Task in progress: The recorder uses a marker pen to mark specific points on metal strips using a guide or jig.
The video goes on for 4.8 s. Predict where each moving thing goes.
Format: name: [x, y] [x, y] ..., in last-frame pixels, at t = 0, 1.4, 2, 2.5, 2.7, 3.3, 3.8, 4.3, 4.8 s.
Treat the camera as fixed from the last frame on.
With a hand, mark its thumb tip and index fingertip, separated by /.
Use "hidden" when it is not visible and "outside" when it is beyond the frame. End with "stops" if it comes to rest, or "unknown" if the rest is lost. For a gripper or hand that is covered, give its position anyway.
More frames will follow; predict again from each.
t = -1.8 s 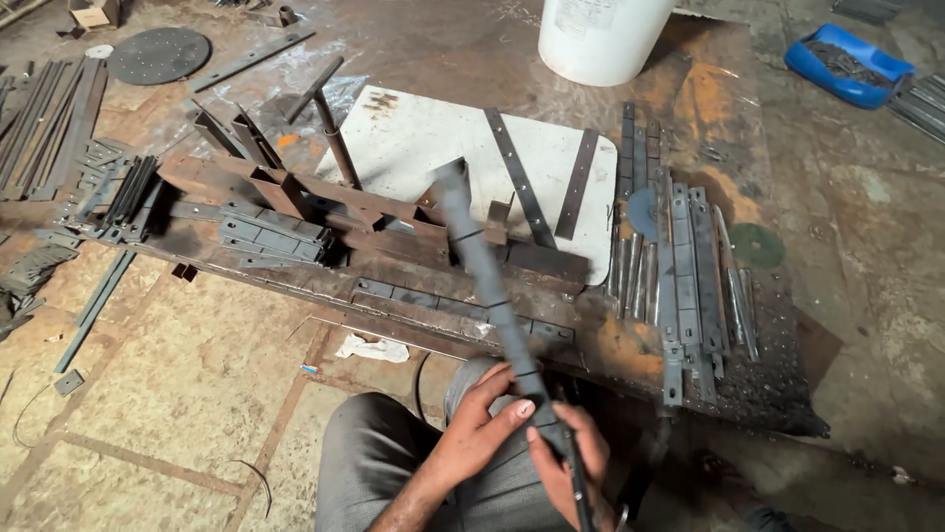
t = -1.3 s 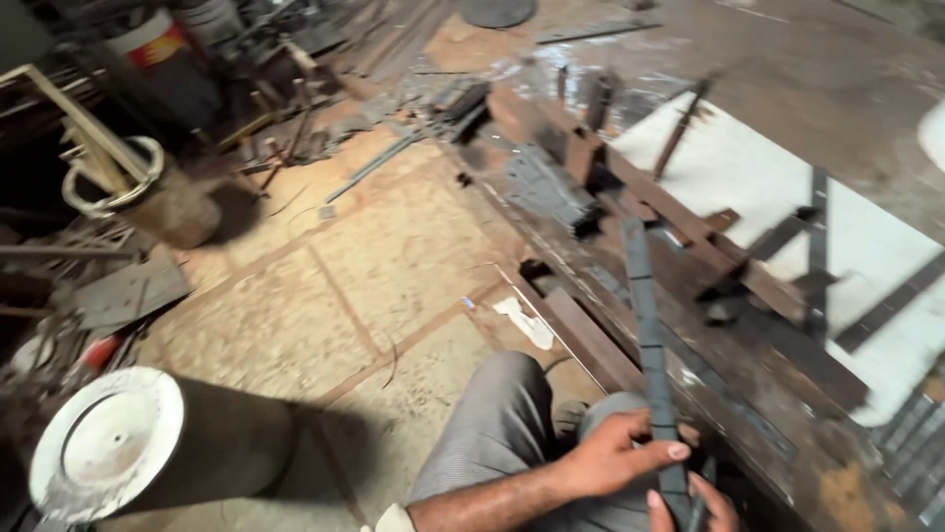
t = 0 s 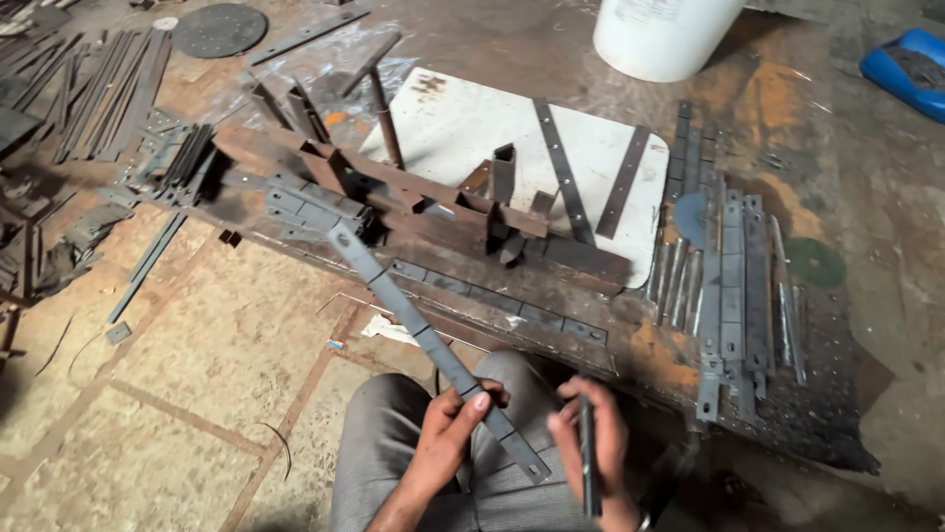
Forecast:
black marker pen: [588, 455] [628, 211] [560, 459] [645, 339] [629, 229] [659, 342] [697, 330] [733, 357] [685, 429]
long grey metal strip with marked lines: [439, 355] [431, 378] [485, 332] [632, 210] [614, 182] stops
long plain grey metal strip with end holes: hidden hidden hidden hidden hidden hidden [719, 271] [717, 295] [682, 290]
left hand: [482, 399]/[497, 390] [468, 413]/[482, 399] [532, 411]/[538, 383] [546, 419]/[545, 380] [537, 422]/[533, 386] [531, 415]/[531, 384] [521, 412]/[520, 385] [519, 410]/[522, 386] [531, 409]/[535, 389]
right hand: [553, 416]/[573, 383] [604, 190]/[613, 186] [524, 433]/[541, 406] [623, 312]/[651, 293] [628, 230]/[639, 209] [659, 309]/[686, 293] [730, 323]/[732, 297] [719, 347]/[742, 329] [654, 389]/[672, 375]

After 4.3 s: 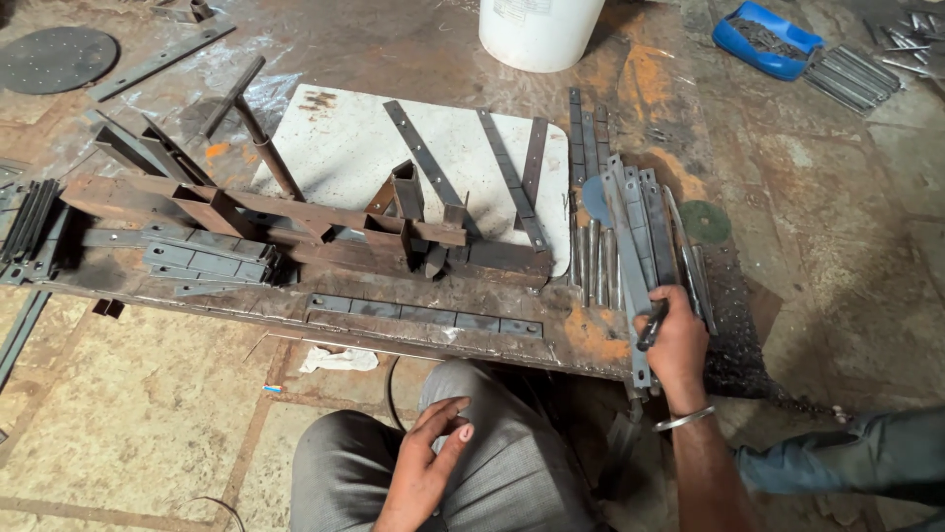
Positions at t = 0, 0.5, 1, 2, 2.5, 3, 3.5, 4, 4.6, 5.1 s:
black marker pen: [653, 324] [625, 406] [570, 469] [488, 379] [494, 377] [583, 347] [634, 292] [699, 297] [723, 320] [636, 181]
long plain grey metal strip with end holes: [629, 269] [599, 273] [401, 344] [377, 341] [397, 334] stops
short dark metal strip: hidden hidden hidden hidden hidden hidden hidden [655, 257] [671, 277] [614, 156]
left hand: [468, 431]/[467, 403] [481, 429]/[481, 404] [415, 377]/[432, 355] [386, 342]/[397, 346] [395, 335]/[403, 341] [394, 338]/[401, 344] [392, 338]/[402, 343] [391, 338]/[400, 345] stops
right hand: [640, 317]/[656, 297] [591, 375]/[605, 357] [530, 443]/[528, 435] [475, 359]/[476, 336] [480, 360]/[485, 334] [578, 313]/[604, 291] [640, 297]/[649, 271] [670, 302]/[689, 284] [690, 304]/[712, 292] [623, 176]/[644, 166]

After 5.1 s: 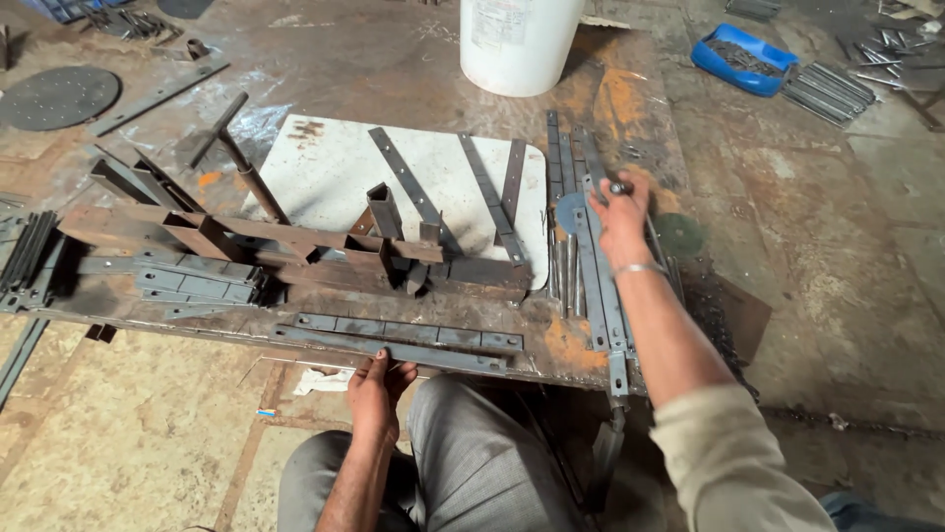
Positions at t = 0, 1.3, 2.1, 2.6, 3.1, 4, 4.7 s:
black marker pen: [619, 188] [665, 339] [680, 375] [741, 392] [735, 381] [598, 192] [590, 250]
short dark metal strip with marked lines: hidden [608, 277] [692, 263] [768, 277] [771, 284] [572, 169] [562, 176]
right hand: [605, 184]/[625, 173] [624, 327]/[639, 314] [657, 339]/[679, 330] [727, 337]/[754, 332] [724, 330]/[753, 325] [581, 189]/[591, 182] [562, 228]/[567, 228]

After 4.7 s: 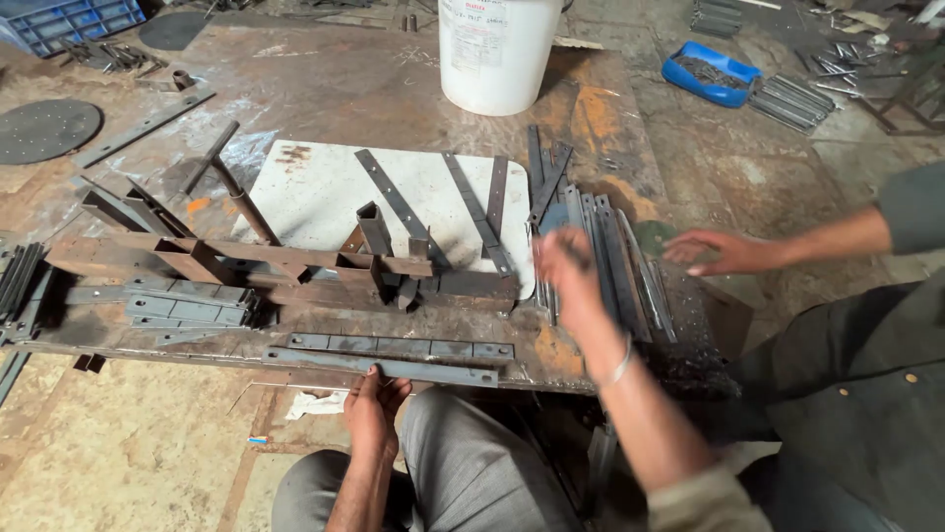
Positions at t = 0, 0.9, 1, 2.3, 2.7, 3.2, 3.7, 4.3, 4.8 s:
black marker pen: [574, 257] [503, 458] [500, 456] [521, 390] [509, 400] [506, 401] [509, 397] stops
long plain grey metal strip with end holes: [380, 366] [381, 356] [377, 358] [419, 370] [402, 372] [391, 371] stops
left hand: [370, 369]/[383, 370] [373, 362]/[382, 362] [371, 363]/[380, 364] [299, 367]/[276, 356] [292, 375]/[275, 360] [280, 373]/[267, 361] stops
right hand: [547, 237]/[552, 237] [476, 436]/[483, 413] [474, 439]/[478, 415] [507, 384]/[528, 362] [498, 387]/[514, 359] [497, 381]/[508, 359] [497, 378]/[509, 355] [494, 382]/[499, 349] [493, 384]/[500, 350]

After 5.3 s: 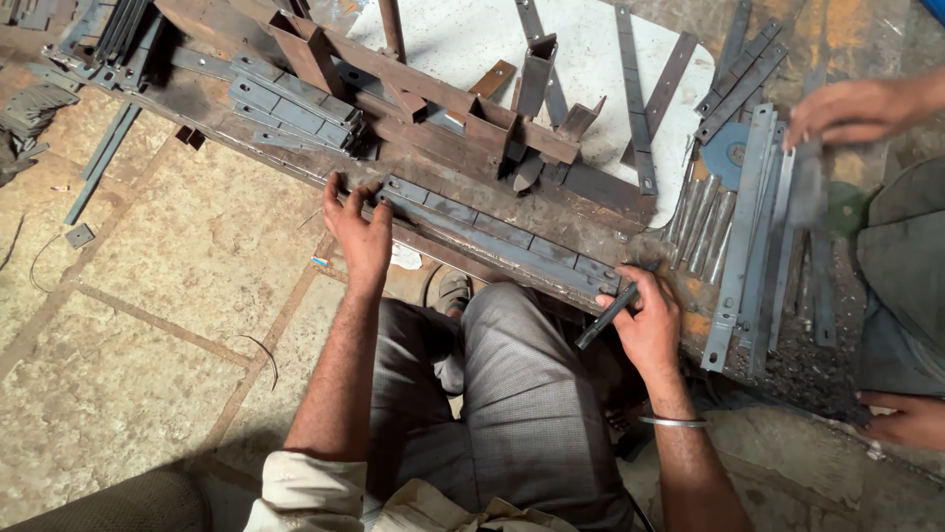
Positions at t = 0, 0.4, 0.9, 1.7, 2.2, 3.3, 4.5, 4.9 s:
black marker pen: [608, 315] [616, 313] [665, 286] [645, 285] [644, 286] [645, 290] [646, 291] [659, 284]
left hand: [386, 207]/[376, 190] [410, 195]/[380, 188] [548, 285]/[550, 260] [548, 284]/[551, 264] [548, 284]/[552, 264] [549, 284]/[551, 264] [549, 282]/[552, 263] [527, 275]/[531, 246]
right hand: [599, 299]/[623, 270] [605, 299]/[629, 267] [623, 277]/[618, 267] [601, 282]/[606, 277] [600, 284]/[605, 279] [600, 288]/[605, 284] [599, 296]/[603, 290] [610, 284]/[615, 277]

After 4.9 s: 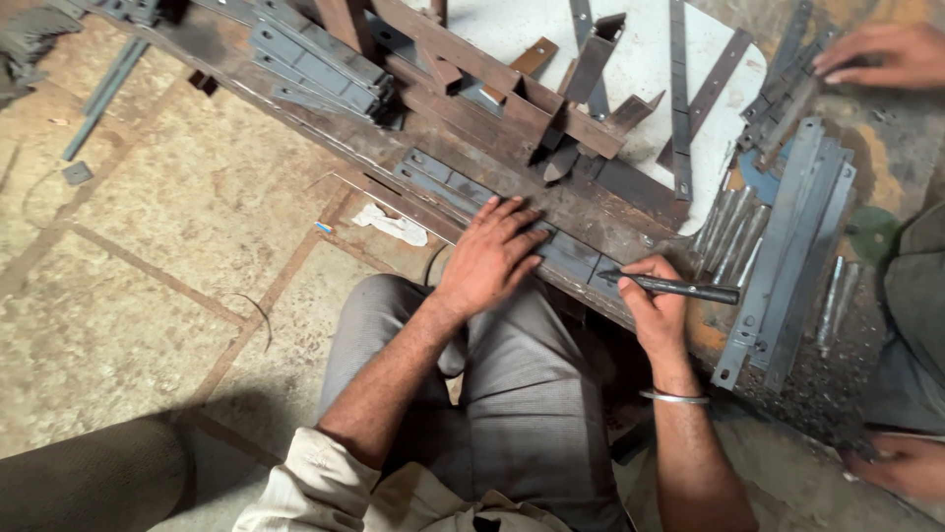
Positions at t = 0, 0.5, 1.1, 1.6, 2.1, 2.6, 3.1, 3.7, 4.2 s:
black marker pen: [672, 287] [632, 262] [613, 250] [612, 253] [614, 250] [611, 255] [621, 252] [615, 249] [555, 206]
long plain grey metal strip with end holes: [523, 239] [517, 235] [511, 233] [511, 233] [511, 231] [511, 233] [515, 235] [511, 240] [503, 235]
left hand: [540, 264]/[547, 234] [512, 241]/[516, 218] [513, 244]/[515, 223] [514, 244]/[516, 222] [514, 243]/[516, 223] [514, 244]/[516, 223] [511, 244]/[515, 222] [470, 226]/[472, 200] [474, 228]/[474, 199]
right hand: [621, 281]/[627, 274] [587, 257]/[593, 250] [569, 246]/[575, 242] [568, 249]/[574, 243] [570, 246]/[576, 242] [565, 254]/[570, 250] [574, 251]/[580, 247] [566, 250]/[571, 245] [516, 209]/[520, 205]

